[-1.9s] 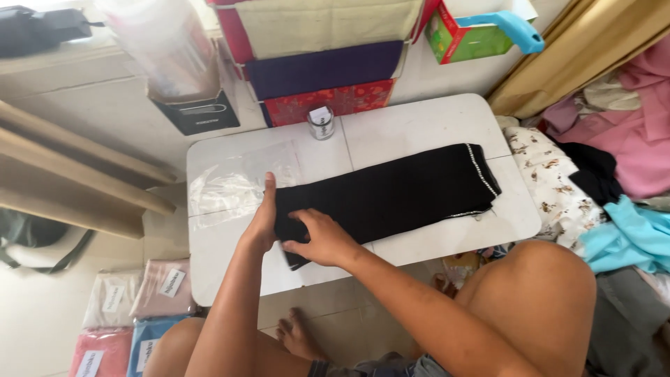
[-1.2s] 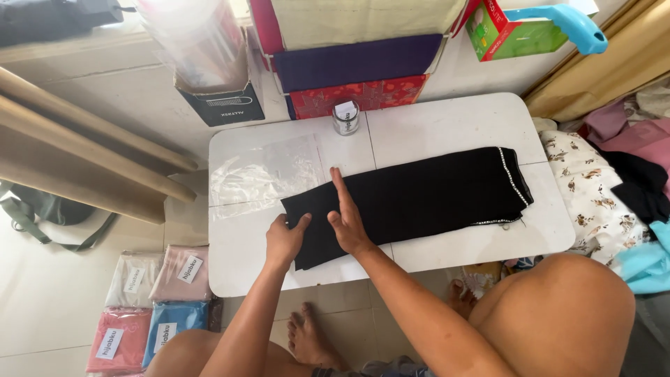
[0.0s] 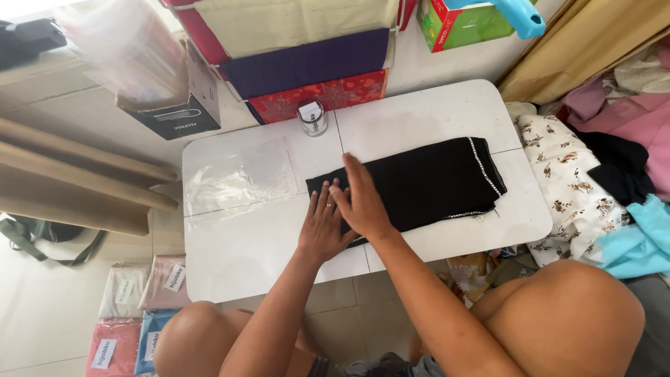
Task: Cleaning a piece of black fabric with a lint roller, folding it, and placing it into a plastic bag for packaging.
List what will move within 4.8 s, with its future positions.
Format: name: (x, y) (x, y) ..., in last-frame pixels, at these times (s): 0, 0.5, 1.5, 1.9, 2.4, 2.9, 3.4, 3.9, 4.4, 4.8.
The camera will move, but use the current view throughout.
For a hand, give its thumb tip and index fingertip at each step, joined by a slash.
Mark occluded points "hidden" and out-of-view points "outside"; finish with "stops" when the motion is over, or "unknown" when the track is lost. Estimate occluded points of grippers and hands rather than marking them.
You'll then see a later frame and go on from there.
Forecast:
black embroidered fabric: (408, 188) (407, 188) (405, 191) (408, 191) (438, 184) stops
left hand: (364, 227)/(347, 192) (353, 234)/(327, 181) (330, 210)/(305, 205) (335, 203)/(326, 203) (402, 180)/(389, 177) (382, 196)/(361, 187) (392, 208)/(363, 194) (422, 207)/(419, 178) (430, 194)/(434, 177) (433, 199)/(432, 176)
right hand: (334, 188)/(344, 157) (327, 201)/(348, 170) (345, 198)/(347, 164) (366, 187)/(362, 162) (415, 162)/(376, 164) (410, 181)/(415, 170) (408, 176)/(407, 161) (419, 166)/(423, 160) (445, 170)/(440, 153) (439, 170)/(437, 150)

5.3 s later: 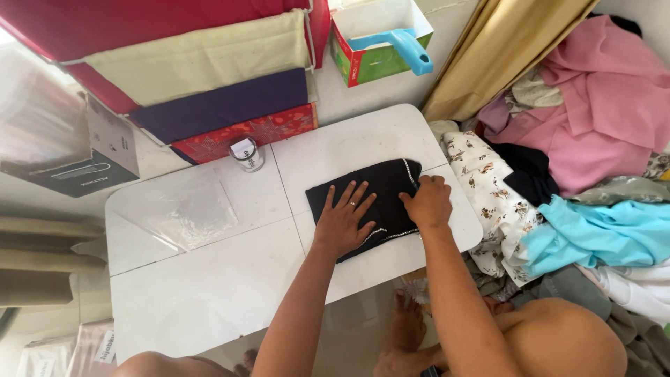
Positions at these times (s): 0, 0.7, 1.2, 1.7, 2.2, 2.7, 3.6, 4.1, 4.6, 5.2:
black embroidered fabric: (375, 204) (343, 211) (334, 213) (330, 216) (322, 224) (330, 247) (312, 230) (310, 235) (306, 244) (309, 245)
clear plastic bag: (178, 213) (178, 213) (178, 213) (178, 213) (178, 213) (178, 213) (178, 213) (178, 213) (176, 217) (217, 235)
left hand: (374, 224)/(375, 196) (340, 215)/(330, 188) (296, 200)/(281, 195) (333, 226)/(331, 192) (336, 236)/(297, 221) (310, 242)/(308, 207) (318, 263)/(301, 255) (316, 248)/(299, 215) (229, 230)/(206, 205) (210, 225)/(229, 232)
right hand: (400, 197)/(421, 182) (340, 214)/(332, 183) (310, 243)/(304, 230) (329, 234)/(337, 202) (337, 254)/(325, 222) (347, 235)/(348, 212) (347, 255)/(343, 243) (311, 240)/(304, 210) (314, 241)/(313, 208) (257, 227)/(252, 177)

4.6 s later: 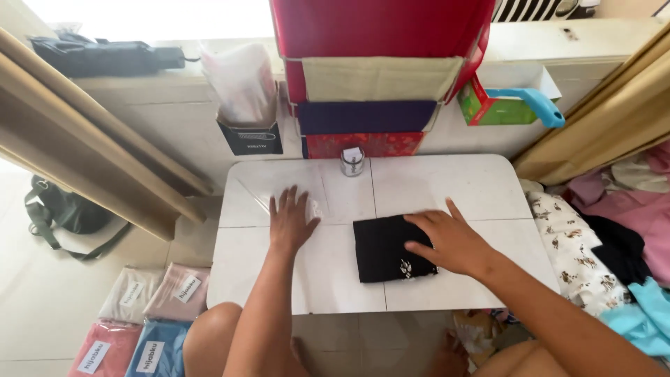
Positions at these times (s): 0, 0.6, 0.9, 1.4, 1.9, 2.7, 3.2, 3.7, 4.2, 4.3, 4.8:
black embroidered fabric: (392, 248) (395, 250) (395, 250) (395, 250) (391, 248) (382, 252) (397, 253) (412, 267) (385, 227) (384, 227) (394, 231)
clear plastic bag: (283, 196) (371, 206) (369, 234) (325, 178) (296, 212) (293, 219) (298, 230) stops
left hand: (318, 220)/(306, 193) (345, 201)/(352, 212) (351, 221)/(352, 215) (312, 204)/(317, 206) (341, 242)/(321, 220) (333, 238)/(322, 221) (336, 236)/(332, 224) (398, 255)/(401, 240) (370, 212)/(367, 206) (365, 214)/(363, 208) (369, 225)/(366, 215)
right hand: (405, 246)/(406, 219) (377, 215)/(378, 175) (386, 218)/(383, 208) (403, 206)/(404, 180) (399, 234)/(428, 217) (378, 291)/(381, 250) (405, 255)/(404, 248) (411, 252)/(415, 255) (414, 229)/(406, 209) (407, 231)/(403, 208) (416, 233)/(413, 216)

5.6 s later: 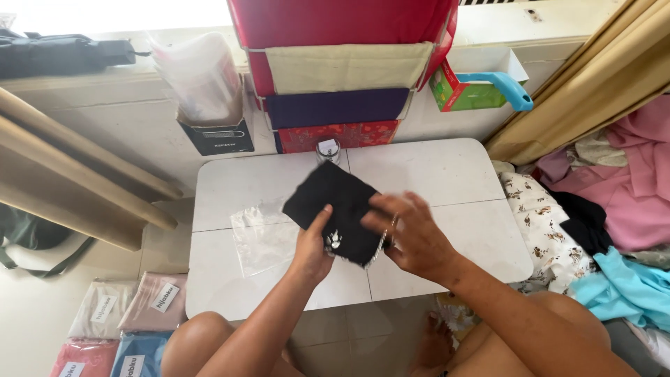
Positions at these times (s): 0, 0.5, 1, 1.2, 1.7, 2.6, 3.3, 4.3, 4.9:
black embroidered fabric: (337, 212) (362, 199) (376, 207) (380, 211) (388, 234) (351, 230) (393, 235) (386, 238) (387, 241)
clear plastic bag: (270, 237) (270, 237) (270, 237) (270, 237) (270, 237) (270, 237) (296, 222) (323, 226) (327, 227)
left hand: (331, 203)/(331, 199) (343, 218)/(338, 194) (351, 218)/(344, 199) (350, 225)/(345, 206) (343, 231)/(347, 232) (336, 224)/(345, 211) (338, 243)/(343, 222) (348, 223)/(349, 217) (365, 229)/(370, 220)
right hand: (380, 243)/(363, 216) (383, 217)/(386, 197) (403, 228)/(398, 205) (409, 226)/(403, 196) (423, 230)/(421, 228) (346, 259)/(351, 212) (391, 246)/(384, 228) (377, 250)/(378, 221) (377, 258)/(366, 210)

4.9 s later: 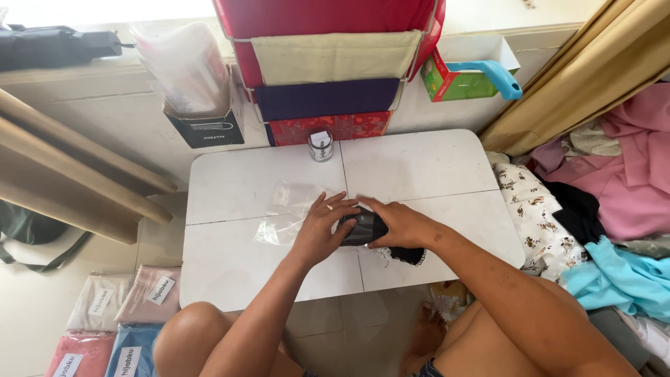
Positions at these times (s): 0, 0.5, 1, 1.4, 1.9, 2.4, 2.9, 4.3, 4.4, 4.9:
black embroidered fabric: (377, 232) (371, 224) (359, 229) (351, 225) (339, 218) (340, 220) (342, 215) stops
clear plastic bag: (309, 218) (308, 210) (305, 219) (300, 202) (293, 194) (281, 194) (281, 190) (284, 215) (286, 213) (296, 210)
left hand: (355, 221)/(360, 211) (291, 228)/(308, 203) (310, 226)/(336, 205) (302, 200)/(329, 194) (302, 205)/(336, 195) (303, 202)/(340, 196) (317, 202)/(340, 200) (320, 200)/(346, 203) (329, 203)/(347, 206) (336, 204)/(349, 205)
right hand: (367, 249)/(356, 201) (364, 246)/(361, 189) (344, 245)/(364, 179) (332, 240)/(351, 176) (320, 232)/(343, 167) (349, 211)/(348, 164) (359, 205)/(362, 175) (362, 222)/(347, 219) stops

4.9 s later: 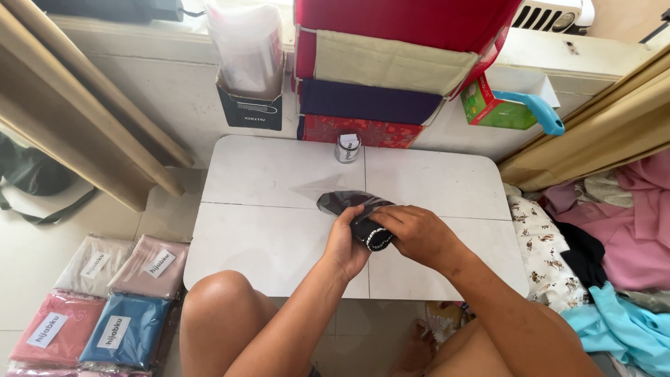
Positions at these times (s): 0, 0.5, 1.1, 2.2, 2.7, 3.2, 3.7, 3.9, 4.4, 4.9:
black embroidered fabric: (362, 216) (371, 216) (372, 215) (415, 249) (403, 235) (376, 215) (377, 217) (377, 218) (374, 227) (356, 226)
clear plastic bag: (343, 200) (355, 204) (362, 207) (412, 253) (401, 237) (376, 215) (377, 217) (376, 217) (373, 222) (359, 220)
left hand: (361, 205)/(372, 208) (370, 203)/(378, 207) (373, 204)/(385, 209) (399, 232)/(399, 225) (380, 209)/(381, 209) (364, 198)/(359, 191) (367, 204)/(361, 183) (365, 200)/(361, 183) (366, 211)/(363, 205) (356, 202)/(351, 193)
right hand: (389, 229)/(373, 217) (405, 226)/(385, 213) (401, 224)/(385, 215) (460, 236)/(421, 225) (441, 235)/(420, 176) (411, 209)/(406, 179) (421, 200)/(412, 183) (418, 205)/(408, 190) (414, 209)/(415, 203) (365, 238)/(364, 210)

